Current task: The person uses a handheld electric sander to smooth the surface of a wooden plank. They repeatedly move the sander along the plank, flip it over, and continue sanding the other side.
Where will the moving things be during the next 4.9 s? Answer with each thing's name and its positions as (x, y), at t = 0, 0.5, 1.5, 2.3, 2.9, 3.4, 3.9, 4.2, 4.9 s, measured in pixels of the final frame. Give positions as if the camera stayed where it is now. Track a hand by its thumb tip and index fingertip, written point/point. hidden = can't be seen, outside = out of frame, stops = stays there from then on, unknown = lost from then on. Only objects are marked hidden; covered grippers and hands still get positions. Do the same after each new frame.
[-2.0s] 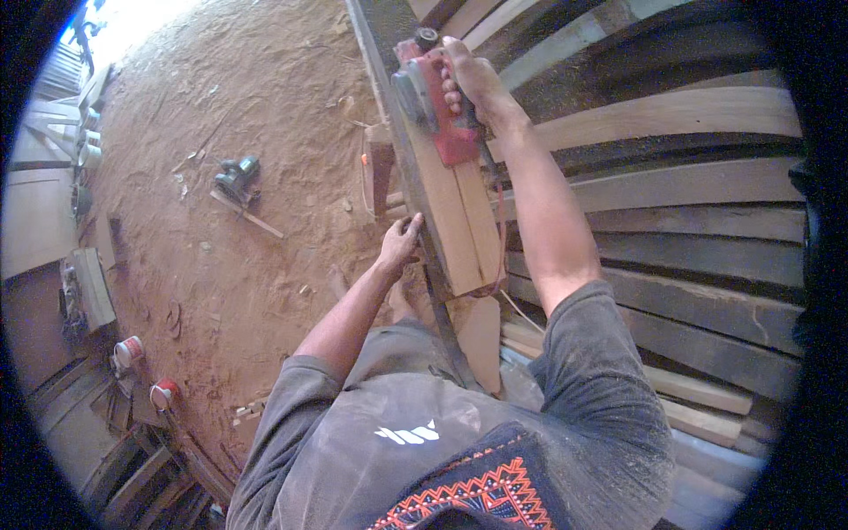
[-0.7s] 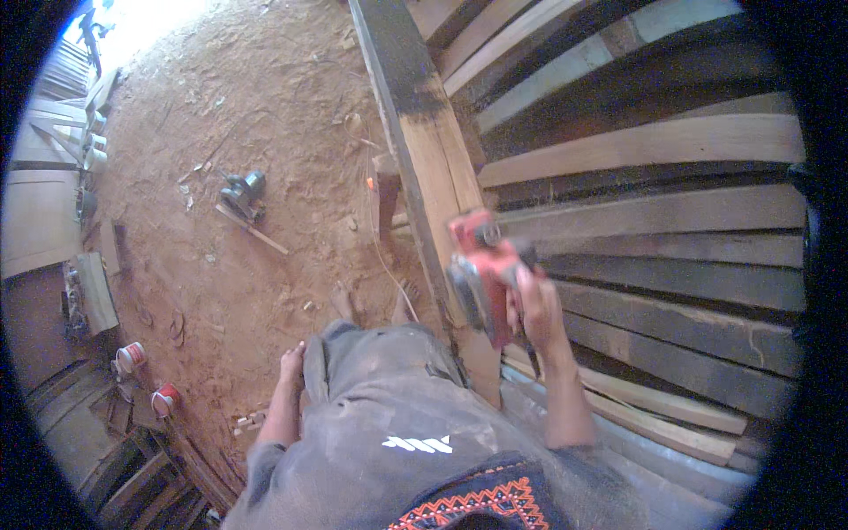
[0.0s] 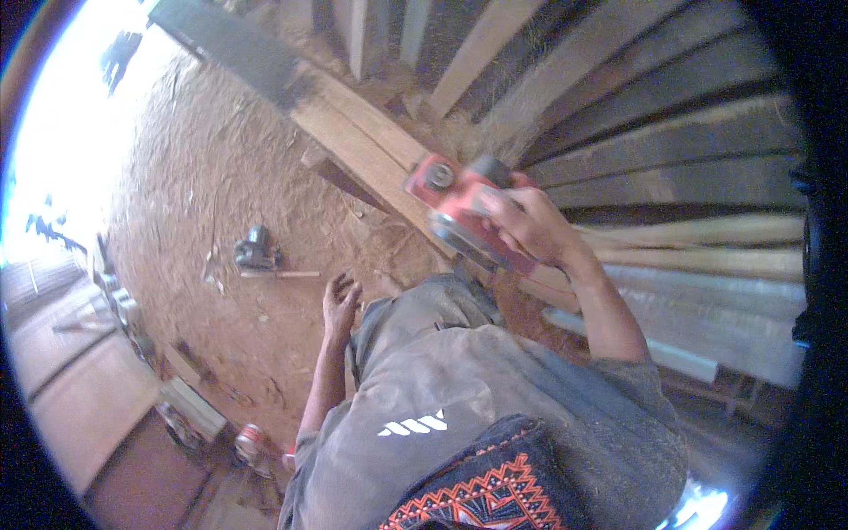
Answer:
red electric hand planer: (472, 215) (583, 299) (516, 232) (498, 224) (503, 226) (501, 228) (504, 231) (504, 229) (476, 241)
long partly planed wooden plank: (334, 113) (333, 125) (279, 161) outside outside outside (209, 36) (285, 122) (329, 108)
left hand: (357, 285)/(341, 273) (400, 232)/(450, 174) (363, 273)/(374, 263) (258, 494)/(170, 132) (213, 377)/(179, 125) (269, 286)/(231, 42) (270, 302)/(243, 170) (416, 253)/(367, 223) (425, 271)/(366, 255)
right hand: (487, 192)/(488, 221) (591, 297)/(581, 303) (532, 213)/(532, 235) (505, 215)/(511, 228) (510, 214)/(510, 225) (513, 216)/(513, 226) (507, 217)/(513, 229) (517, 219)/(521, 233) (504, 234)/(515, 258)

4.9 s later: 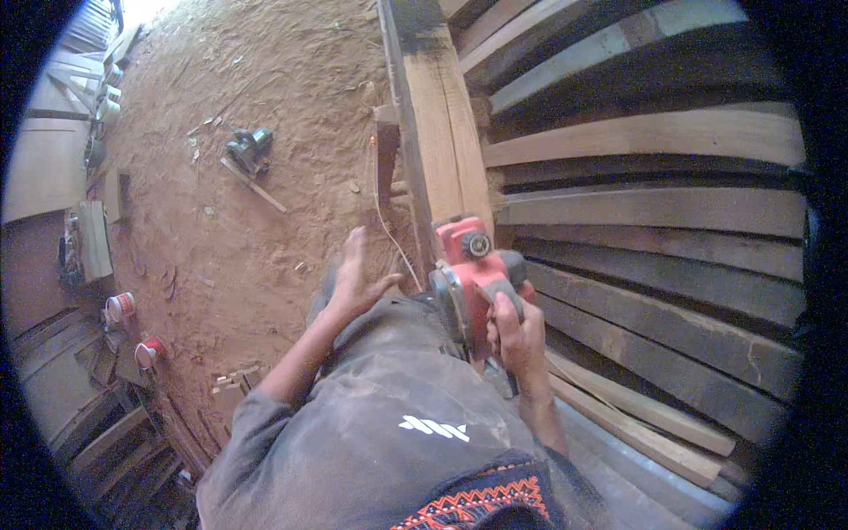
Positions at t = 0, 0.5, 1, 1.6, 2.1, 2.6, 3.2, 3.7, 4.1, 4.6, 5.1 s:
red electric hand planer: (472, 285) (444, 205) (433, 69) (439, 176) (487, 264) (448, 60) (461, 232) (428, 66) (460, 270) (432, 105) (442, 164)
orange power cord: (401, 252) (401, 252) (510, 243) (351, 285) (374, 300) (365, 223) (387, 300) (365, 240) (406, 300) (354, 252) (355, 260)
left hand: (398, 277)/(360, 227) (299, 255)/(280, 236) (499, 276)/(487, 210) (301, 263)/(301, 252) (335, 254)/(334, 239) (297, 227)/(290, 219) (330, 267)/(323, 255) (293, 253)/(286, 243) (354, 260)/(351, 242) (288, 259)/(284, 247) (312, 248)/(308, 234)
right hand: (501, 295)/(491, 319) (480, 207)/(474, 231) (452, 28)/(435, 59) (467, 167)/(461, 195) (515, 273)/(499, 293) (451, 12)/(445, 33) (504, 238)/(492, 271) (448, 27)/(436, 54) (494, 287)/(477, 306) (455, 70)/(441, 100) (476, 144)/(454, 157)

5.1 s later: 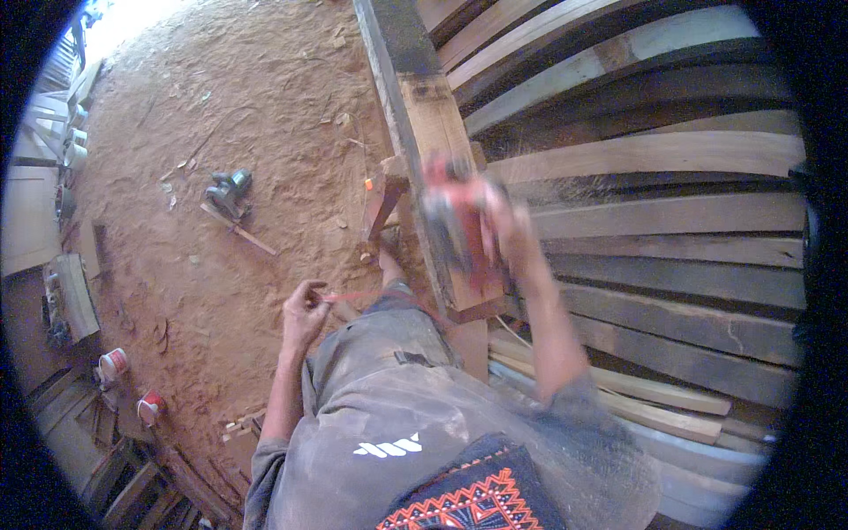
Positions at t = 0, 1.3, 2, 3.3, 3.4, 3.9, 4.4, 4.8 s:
red electric hand planer: (462, 219) (461, 232) (419, 77) (493, 298) (483, 240) (447, 139) (450, 189) (456, 244)
orange power cord: (355, 297) (363, 307) (353, 215) (412, 319) (400, 297) (368, 275) (355, 287) (348, 310)
left hand: (329, 300)/(323, 286) (320, 306)/(313, 288) (305, 287)/(297, 278) (382, 305)/(382, 283) (367, 290)/(365, 269) (324, 298)/(317, 285) (333, 292)/(330, 277) (328, 310)/(322, 295)
right hand: (494, 200)/(470, 209) (489, 225)/(473, 233) (429, 23)/(422, 51) (520, 312)/(514, 337) (514, 246)/(500, 268) (466, 114)/(463, 132) (481, 171)/(461, 189) (487, 237)/(476, 254)

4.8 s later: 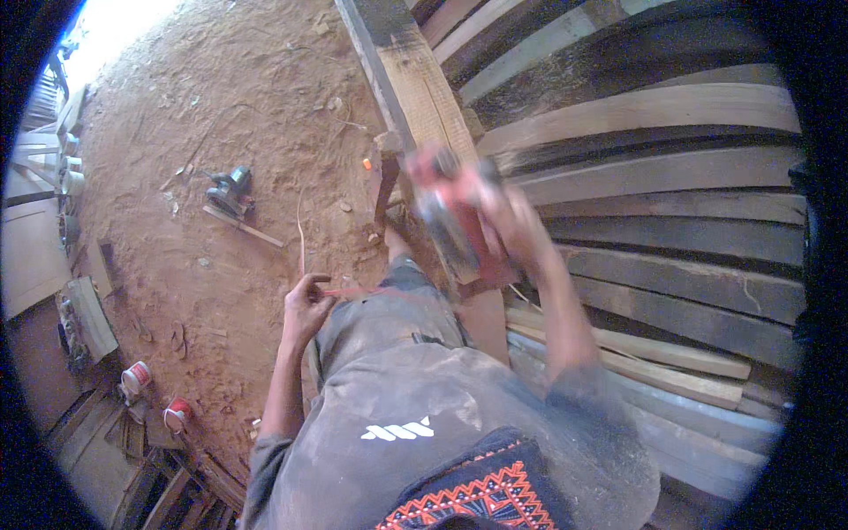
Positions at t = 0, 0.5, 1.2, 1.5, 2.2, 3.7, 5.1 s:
red electric hand planer: (458, 215) (429, 124) (491, 222) (423, 49) (468, 142) (490, 305) (432, 90)
orange power cord: (358, 293) (363, 257) (410, 270) (383, 203) (363, 252) (407, 317) (369, 246)
left hand: (337, 295)/(329, 281) (328, 283)/(321, 270) (384, 271)/(380, 251) (349, 255)/(336, 244) (350, 261)/(341, 244) (377, 310)/(374, 289) (331, 290)/(321, 283)
right hand: (490, 204)/(481, 223) (442, 75)/(434, 110) (523, 220)/(517, 254) (435, 6)/(423, 30) (486, 105)/(472, 129) (517, 319)/(512, 329) (445, 46)/(432, 66)

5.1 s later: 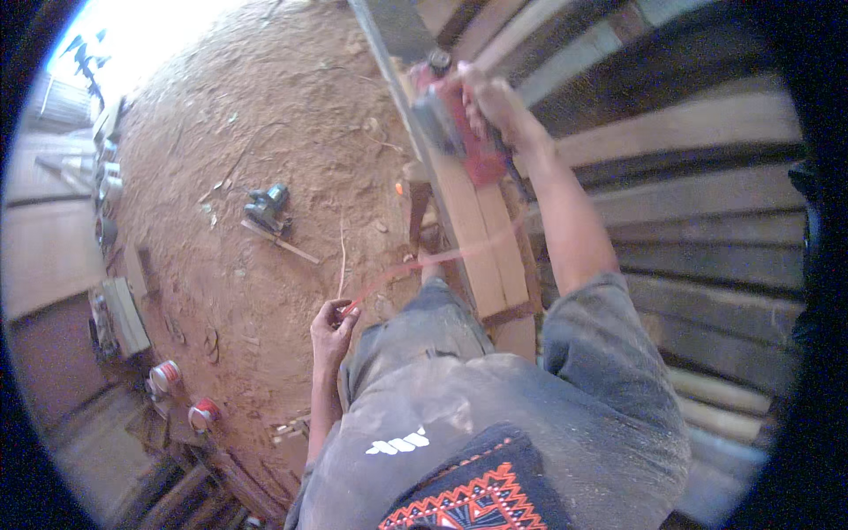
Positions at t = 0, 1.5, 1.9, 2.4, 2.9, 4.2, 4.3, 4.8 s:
red electric hand planer: (456, 119) (460, 173) (474, 238) (449, 145) (520, 332) (425, 91) (440, 140) (477, 259)
orange power cord: (398, 272) (373, 276) (370, 325) (373, 288) (431, 334) (381, 250) (380, 290) (396, 308)
left hand: (358, 313)/(350, 305) (358, 299)/(349, 286) (357, 328)/(349, 316) (350, 308)/(343, 299) (402, 326)/(400, 304) (346, 307)/(338, 299) (350, 319)/(341, 310) (381, 312)/(377, 296)
right hand: (467, 74)/(456, 95) (485, 137)/(466, 163) (504, 214)/(497, 230) (457, 91)/(443, 119) (546, 339)/(537, 365) (426, 33)/(418, 64) (452, 92)/(446, 120) (507, 245)/(494, 267)

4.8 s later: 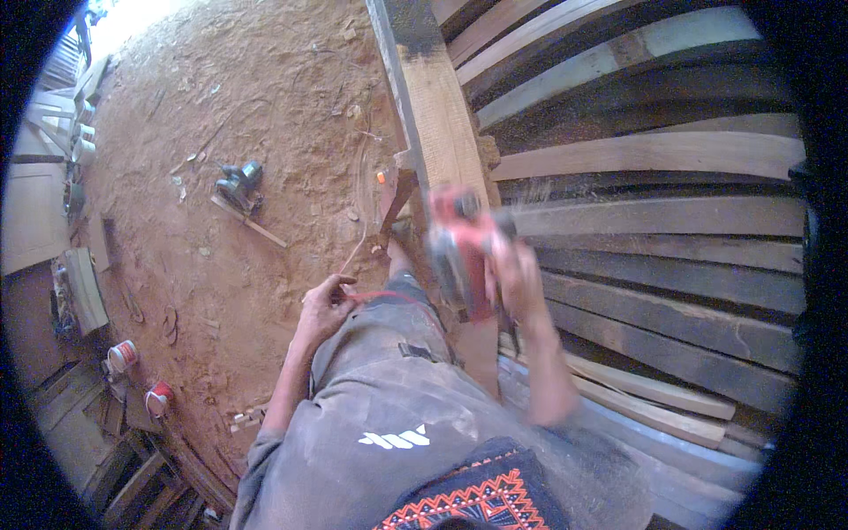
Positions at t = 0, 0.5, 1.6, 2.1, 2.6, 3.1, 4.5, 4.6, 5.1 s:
red electric hand planer: (465, 252) (491, 273) (496, 274) (532, 354) (545, 312) (534, 308) (534, 308) (540, 310) (494, 302)
long partly planed wooden plank: (437, 113) (437, 113) (437, 113) (411, 140) (417, 112) (592, 15) (430, 78) (428, 91) (437, 108)
orange power cord: (382, 295) (380, 323) (438, 308) (439, 301) stops
left hand: (357, 300)/(353, 283) (350, 316)/(343, 300) (408, 277)/(401, 267) (412, 262)/(403, 259) (426, 263)/(428, 257) (696, 372)/(682, 189) (443, 230)/(435, 228) (443, 242)/(397, 214) (408, 254)/(369, 225)
right hand: (497, 241)/(480, 262) (522, 274)/(504, 293) (527, 259)/(512, 284) (564, 342)/(543, 355) (565, 296)/(548, 312) (558, 292)/(539, 305) (547, 301)/(537, 310) (552, 308)/(540, 319) (522, 309)/(514, 330)

